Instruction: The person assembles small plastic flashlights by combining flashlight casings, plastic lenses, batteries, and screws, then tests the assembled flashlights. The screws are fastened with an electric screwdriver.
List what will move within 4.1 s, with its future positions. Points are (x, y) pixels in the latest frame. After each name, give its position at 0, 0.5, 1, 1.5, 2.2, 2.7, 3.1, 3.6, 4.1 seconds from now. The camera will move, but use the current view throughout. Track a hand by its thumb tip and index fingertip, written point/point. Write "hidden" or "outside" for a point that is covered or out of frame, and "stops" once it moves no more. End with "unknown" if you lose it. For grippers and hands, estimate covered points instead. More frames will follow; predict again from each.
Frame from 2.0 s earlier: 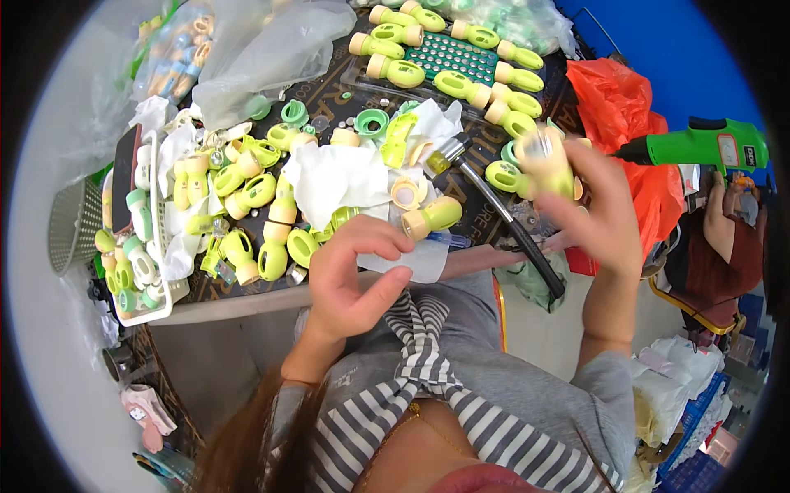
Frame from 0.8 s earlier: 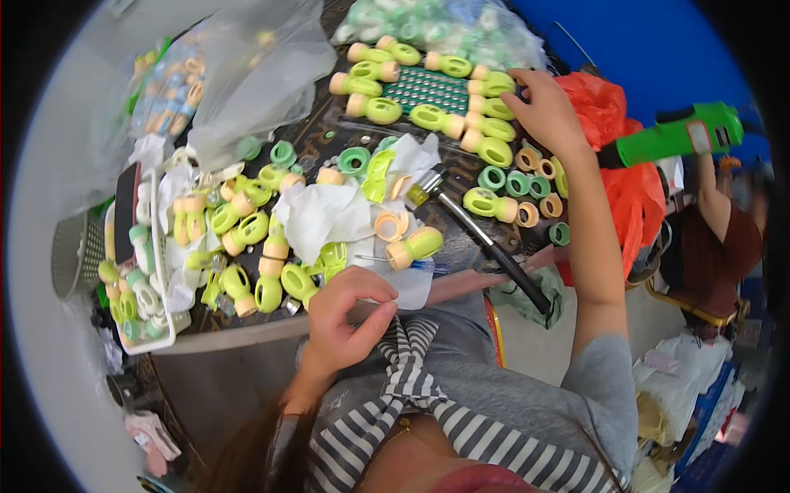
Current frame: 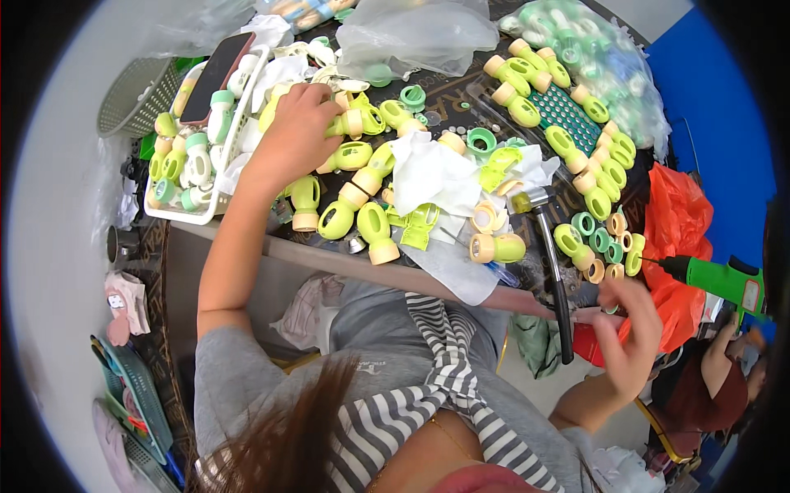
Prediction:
lime green flashlight with peach head: (338, 123) (420, 205) (457, 232) (457, 218) (434, 237) (426, 256) (432, 255) (459, 229) (461, 234)
left hand: (334, 135)/(338, 108) (395, 186)/(453, 202) (445, 256)/(484, 224) (435, 203)/(477, 232) (402, 229)/(444, 266) (413, 239)/(416, 296) (390, 235)/(401, 290) (426, 203)/(482, 245) (433, 237)/(487, 230)
right hand: (599, 320)/(612, 282) (486, 257)/(494, 217) (482, 250)/(488, 202) (480, 243)/(491, 199) (462, 278)/(484, 234) (448, 309)/(478, 282) (452, 304)/(482, 277) (487, 253)/(500, 223) (484, 248)/(485, 218)

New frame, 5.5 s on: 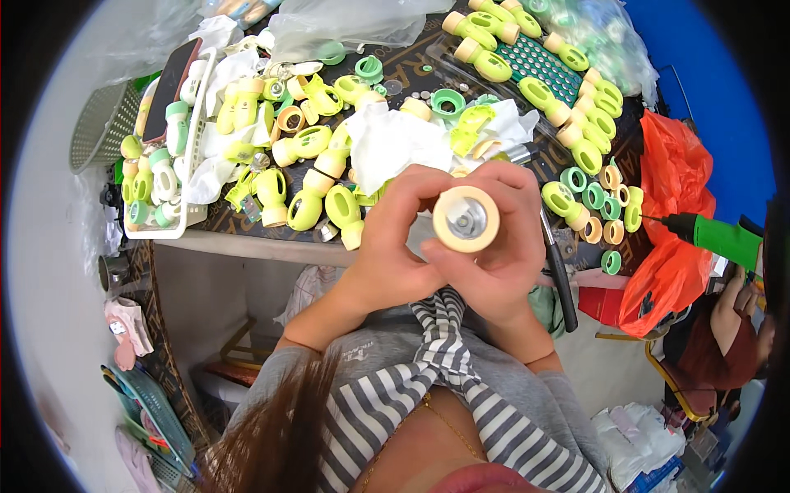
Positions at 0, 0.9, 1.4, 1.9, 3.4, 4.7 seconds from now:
lime green flashlight with peach head: (465, 219) (538, 214) (527, 209) (514, 200) (481, 153) (505, 164)
lime green flashlight with peach head: (247, 104) (247, 104) (245, 101) (280, 111) (387, 87) (472, 119)
lime green flashlight with peach head: (228, 108) (228, 108) (228, 108) (228, 108) (228, 108) (237, 67)
left hand: (471, 252)/(455, 189) (367, 191)/(346, 147) (255, 109)/(235, 98) (249, 117)/(304, 78) (407, 153)/(420, 125) (247, 93)/(229, 57)
right hand: (430, 247)/(460, 187) (532, 215)/(522, 176) (546, 205)/(515, 183) (531, 196)/(501, 170) (468, 158)/(457, 133) (497, 148)/(460, 113)

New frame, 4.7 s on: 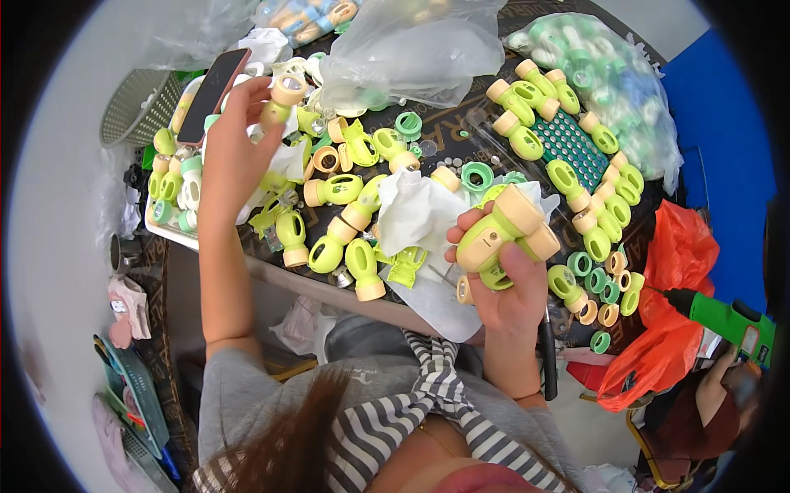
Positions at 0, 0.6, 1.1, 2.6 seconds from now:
lime green flashlight with peach head: (497, 229) (490, 223) (477, 226) hidden
lime green flashlight with peach head: (281, 101) (429, 193) (419, 207) (381, 191)
left hand: (287, 128)/(274, 85) (404, 225)/(423, 147) (423, 233)/(442, 162) (385, 208)/(423, 157)
right hand: (514, 246)/(487, 200) (504, 249)/(476, 202) (493, 249)/(468, 201) unknown

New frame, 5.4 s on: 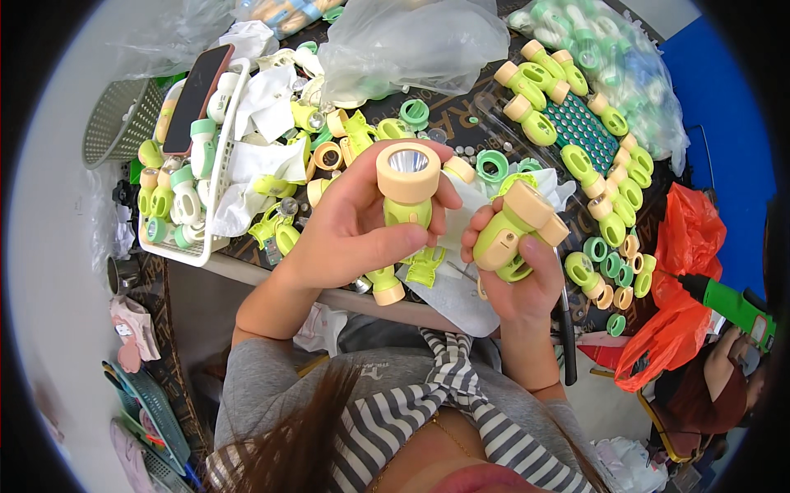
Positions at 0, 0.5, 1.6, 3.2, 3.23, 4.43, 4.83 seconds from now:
lime green flashlight with peach head: (537, 246) (538, 248) hidden (533, 263) (535, 262) hidden hidden
lime green flashlight with peach head: (510, 227) (510, 228) (506, 254) (512, 246) (514, 245) (518, 252) (512, 261)
lime green flashlight with peach head: (407, 191) (408, 194) (476, 217) (484, 218) (486, 216) (489, 214) (490, 231)
lime green flashlight with peach head: hidden hidden (334, 193) (415, 169) (421, 168) (455, 207) (463, 212)
left hand: (421, 230)/(449, 157) (426, 235)/(441, 154) (443, 267)/(446, 233) (384, 184)/(395, 140) (393, 184)/(406, 138) (471, 233)/(464, 161) (477, 245)/(469, 163)
right hand: (529, 241)/(498, 192) (528, 242)/(500, 192) (516, 279)/(479, 213) (534, 263)/(487, 204) (537, 262)/(489, 204) (540, 275)/(496, 212) (534, 280)/(483, 210)

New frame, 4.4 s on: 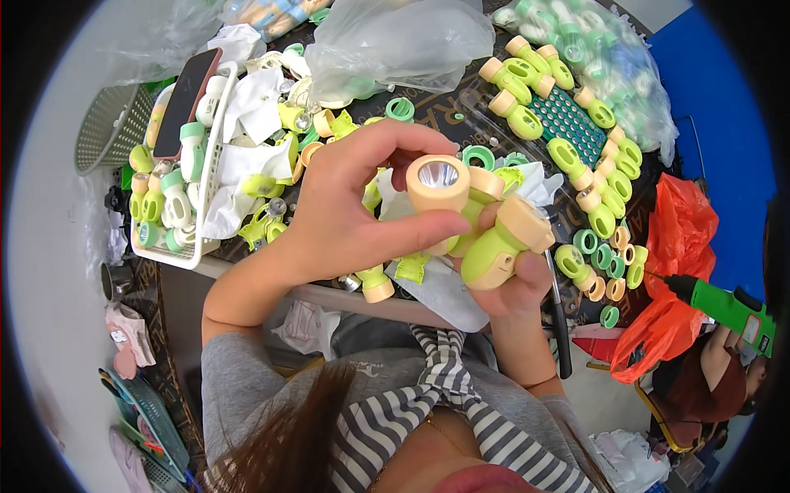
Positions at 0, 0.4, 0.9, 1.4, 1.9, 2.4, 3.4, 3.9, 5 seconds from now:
lime green flashlight with peach head: (474, 207) (476, 224) (466, 223) (475, 216) (477, 211) (478, 209) (488, 206) (487, 207) (487, 215)
lime green flashlight with peach head: (438, 200) (446, 204) (435, 198) (442, 192) (402, 162) (433, 147) (456, 196) (449, 184) (452, 186)
left hand: (455, 226)/(447, 154) (462, 238)/(452, 157) (451, 204)/(448, 131) (454, 210)/(453, 141) (448, 219)/(424, 136) (419, 155)/(452, 145) (448, 243)/(457, 167) (448, 226)/(449, 162) (445, 228)/(454, 157)
right hand: (528, 267)/(481, 205) (522, 272)/(469, 204) (527, 284)/(480, 223) (532, 278)/(483, 223) (537, 268)/(487, 210) (536, 263)/(489, 206) (549, 247)/(495, 196) (555, 266)/(503, 200) (518, 282)/(483, 220)

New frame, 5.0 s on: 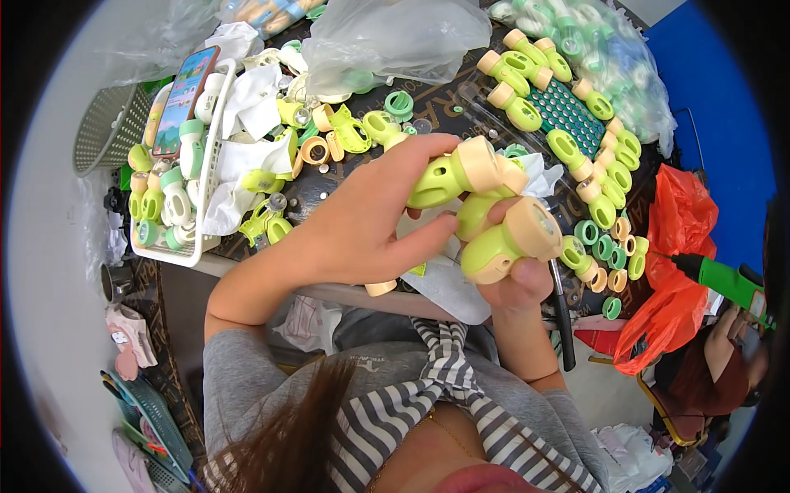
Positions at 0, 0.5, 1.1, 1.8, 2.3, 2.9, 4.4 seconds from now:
lime green flashlight with peach head: (510, 242) (510, 239) (514, 249) (549, 247) (567, 265) (556, 285) hidden
lime green flashlight with peach head: (488, 203) (488, 203) (489, 203) (502, 218) (522, 238) (517, 262) hidden
lime green flashlight with peach head: (452, 174) (456, 178) (460, 178) (489, 187) (508, 211) (504, 239) hidden
lime green flashlight with peach head: (279, 230) (279, 230) (279, 230) (279, 230) (283, 240) (286, 249) (420, 221)
left hand: (446, 217)/(454, 146) (449, 212)/(461, 150) (441, 222)/(461, 134) (440, 220)/(466, 140) (382, 231)/(401, 177) (300, 273)/(300, 236) (434, 246)/(443, 192)
right hand: (520, 269)/(484, 209) (524, 269)/(492, 203) (545, 274)/(509, 209) (593, 277)/(565, 208) (610, 291)/(579, 214) (592, 300)/(572, 259) unknown

